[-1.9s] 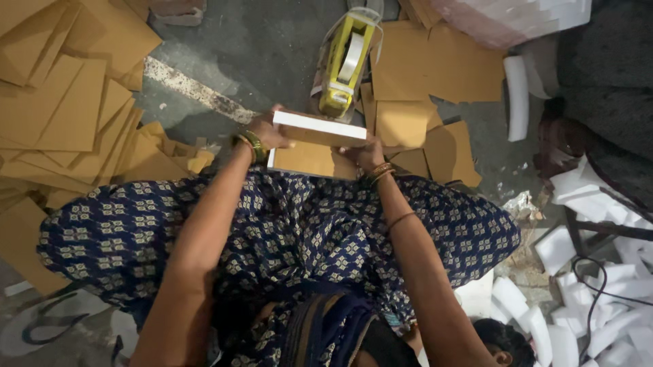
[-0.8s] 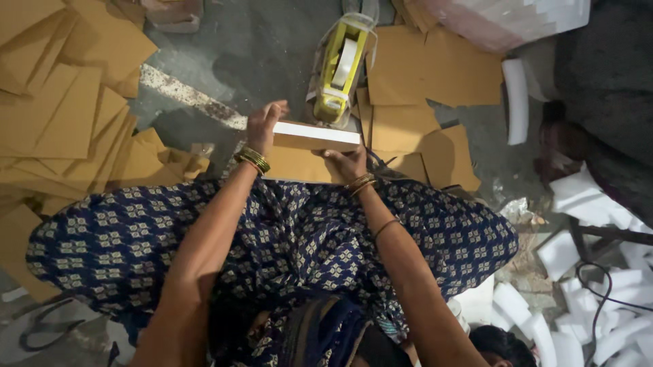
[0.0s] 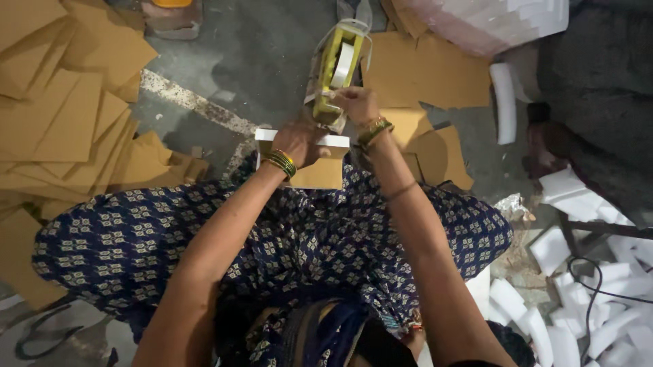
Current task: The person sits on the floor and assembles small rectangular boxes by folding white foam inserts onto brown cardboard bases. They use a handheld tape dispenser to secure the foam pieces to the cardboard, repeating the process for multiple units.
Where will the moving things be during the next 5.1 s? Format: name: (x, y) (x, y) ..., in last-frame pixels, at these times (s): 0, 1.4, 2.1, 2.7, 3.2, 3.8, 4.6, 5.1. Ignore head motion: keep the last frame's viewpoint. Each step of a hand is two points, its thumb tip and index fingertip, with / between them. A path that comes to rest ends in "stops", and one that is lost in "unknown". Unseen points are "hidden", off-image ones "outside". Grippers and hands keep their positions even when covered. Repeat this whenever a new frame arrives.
taped foam and cardboard corner piece: (306, 158) (293, 166) (323, 155) (327, 167) (334, 167) (335, 168) (335, 174) (338, 166)
left hand: (322, 147)/(314, 134) (322, 162)/(313, 138) (294, 138)/(294, 120) (304, 142)/(305, 129) (302, 147)/(305, 130) (312, 158)/(313, 137) (313, 166)/(306, 133) (305, 165)/(309, 141)
right hand: (334, 95)/(334, 94) (336, 156)/(333, 146) (349, 153)/(353, 140) (330, 122)/(329, 126) (305, 167)/(304, 169) (337, 148)/(335, 152) (313, 143)/(316, 140) (306, 157)/(308, 136)

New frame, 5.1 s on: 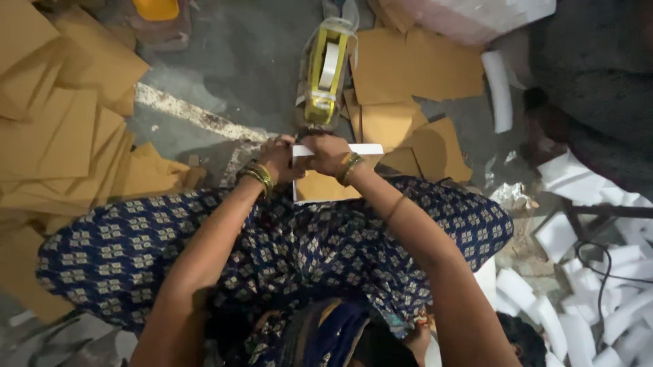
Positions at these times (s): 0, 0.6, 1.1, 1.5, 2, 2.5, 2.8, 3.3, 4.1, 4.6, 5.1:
taped foam and cardboard corner piece: (333, 171) (330, 163) (286, 164) (288, 165) (288, 168) (290, 169) (288, 168) (292, 172) (301, 165) (332, 173) (334, 169)
left hand: (300, 171)/(303, 148) (319, 152)/(311, 131) (319, 159)/(318, 155) (313, 154)/(314, 142) (317, 163)/(312, 142) (318, 168)/(317, 147) (319, 166)/(317, 144) (318, 172)/(324, 143) (280, 153)/(279, 134) (308, 152)/(305, 138) (305, 152)/(306, 135)
right hand: (300, 164)/(301, 143) (350, 147)/(364, 150) (327, 107)/(324, 102) (329, 159)/(327, 159) (332, 161)/(335, 161) (325, 152)/(325, 141) (346, 146)/(345, 143) (328, 154)/(324, 150) (335, 172)/(340, 153) (338, 107)/(341, 111) (310, 167)/(308, 169)

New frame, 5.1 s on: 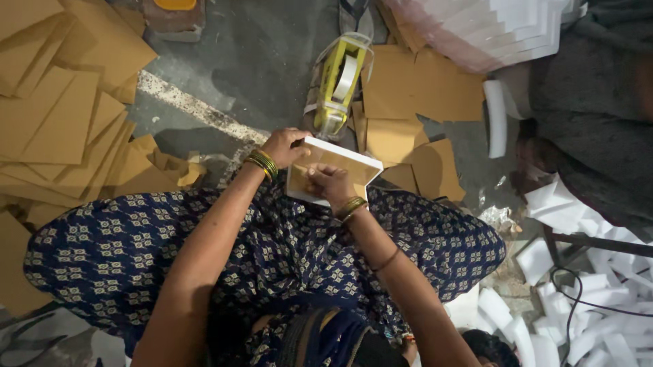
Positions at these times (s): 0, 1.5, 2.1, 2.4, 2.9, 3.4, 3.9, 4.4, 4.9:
taped foam and cardboard corner piece: (335, 171) (336, 173) (332, 177) (332, 179) (337, 175) (318, 168) (286, 176) (284, 166) (281, 164)
left hand: (307, 151)/(309, 134) (305, 150)/(314, 130) (299, 153)/(313, 135) (315, 160)/(320, 141) (310, 166)/(313, 149) (308, 171)/(291, 119) (316, 168)/(311, 151) (313, 157)/(312, 141) (318, 161)/(311, 135)
right hand: (312, 167)/(310, 169) (329, 125)/(331, 133) (319, 137)/(323, 116) (325, 148)/(320, 133) (396, 157)/(390, 146) (355, 161)/(354, 145) (341, 107)/(337, 108) (323, 172)/(322, 171) (325, 167)/(330, 166)

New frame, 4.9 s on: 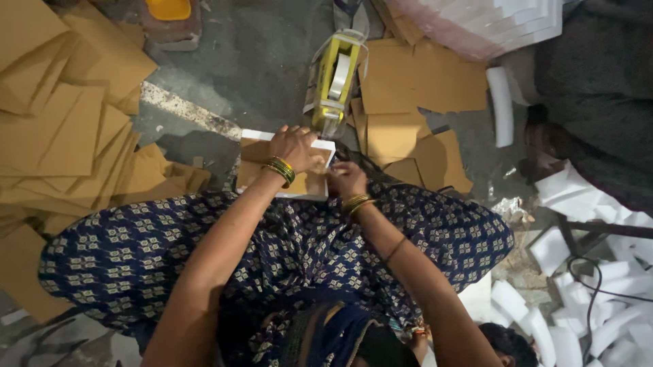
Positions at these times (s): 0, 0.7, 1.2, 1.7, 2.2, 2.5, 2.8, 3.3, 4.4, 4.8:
taped foam and cardboard corner piece: (285, 164) (285, 166) (284, 163) (341, 120) hidden hidden hidden hidden hidden hidden
white folded foam insert: hidden hidden hidden hidden hidden hidden hidden outside (329, 179) (373, 156)
brown cardboard backing sheet: hidden hidden hidden hidden hidden (103, 102) (170, 85) (134, 101) (260, 190) (301, 159)
flat brown cardboard sheet: hidden hidden hidden hidden hidden hidden (161, 25) (187, 39) (220, 80) (220, 80)
flat brown cardboard sheet: hidden hidden hidden hidden hidden hidden (191, 1) (213, 70) (268, 139) (268, 139)
left hand: (321, 160)/(313, 134) (319, 165)/(318, 140) (308, 161)/(311, 149) (253, 106)/(229, 81) (119, 119)/(97, 104) (104, 77)/(111, 74) (112, 31)/(102, 26) (114, 51)/(119, 46) (287, 138)/(267, 141) (299, 125)/(299, 120)
right hand: (329, 166)/(334, 164) (323, 142)/(320, 142) (331, 157)/(329, 149) (351, 99)/(346, 71) outside (423, 80)/(427, 63) outside (426, 50)/(446, 33) (361, 211)/(365, 191) (370, 204)/(390, 189)

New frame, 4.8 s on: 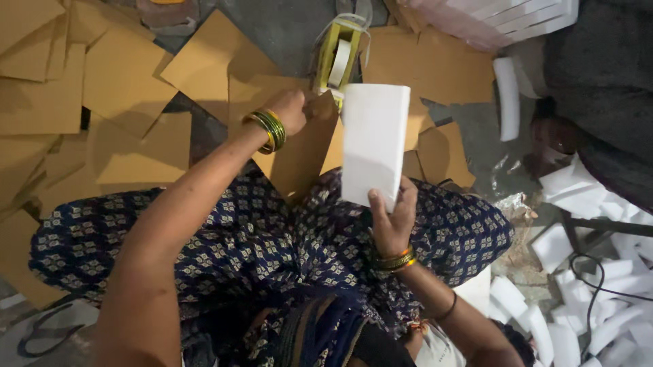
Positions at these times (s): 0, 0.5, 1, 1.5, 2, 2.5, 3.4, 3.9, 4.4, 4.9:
white folded foam insert: (373, 143) (324, 164) (324, 166) (309, 160) (315, 162) (312, 157) (284, 169) (316, 139) stops
brown cardboard backing sheet: (301, 148) (294, 149) (277, 179) hidden hidden hidden hidden hidden hidden hidden
creased brown cardboard sheet: (391, 61) (391, 61) (391, 61) (391, 61) (391, 61) (384, 69) (326, 159) (307, 166) (307, 165) (301, 167)
left hand: (299, 113)/(299, 108) (331, 133)/(321, 110) (320, 155)/(332, 126) (307, 156)/(312, 130) (307, 149)/(317, 138) (305, 144)/(318, 131) (299, 136)/(311, 127) (320, 154)/(317, 142) (317, 153)/(313, 131) (312, 159)/(312, 138)
right hand: (370, 191)/(390, 176) (291, 191)/(310, 179) (344, 162)/(363, 138) (326, 156)/(332, 143) (362, 85)/(386, 58) (365, 71)/(379, 53) (327, 179)/(317, 157) (309, 182)/(296, 158) (338, 153)/(351, 136) (323, 159)/(329, 143)

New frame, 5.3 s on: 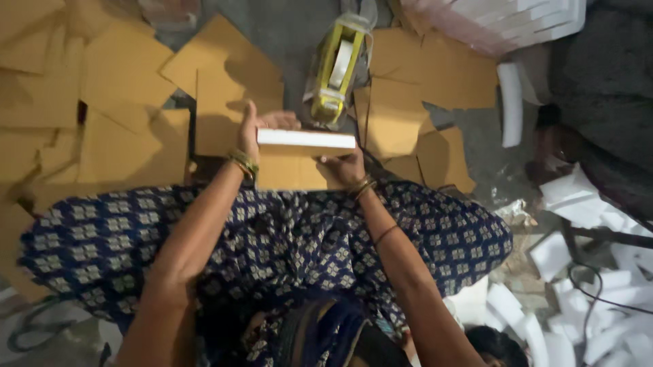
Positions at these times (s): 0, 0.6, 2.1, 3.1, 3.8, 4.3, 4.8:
white folded foam insert: (306, 140) (310, 129) (291, 130) (294, 134) (294, 133) (314, 133) (336, 139)
creased brown cardboard sheet: (302, 166) (304, 154) (286, 159) (291, 167) (290, 165) (308, 166) (326, 164)
left hand: (245, 103)/(292, 116) (268, 101)/(285, 112) (324, 144)/(315, 129) (319, 154)/(317, 132) (313, 153)/(312, 123) (310, 151)/(305, 122) (303, 134)/(305, 122)
right hand: (323, 156)/(326, 142) (323, 151)/(334, 135) (329, 170)/(327, 169) (331, 117)/(329, 116) (348, 136)/(345, 121) (338, 152)/(342, 135) (363, 111)/(367, 110)

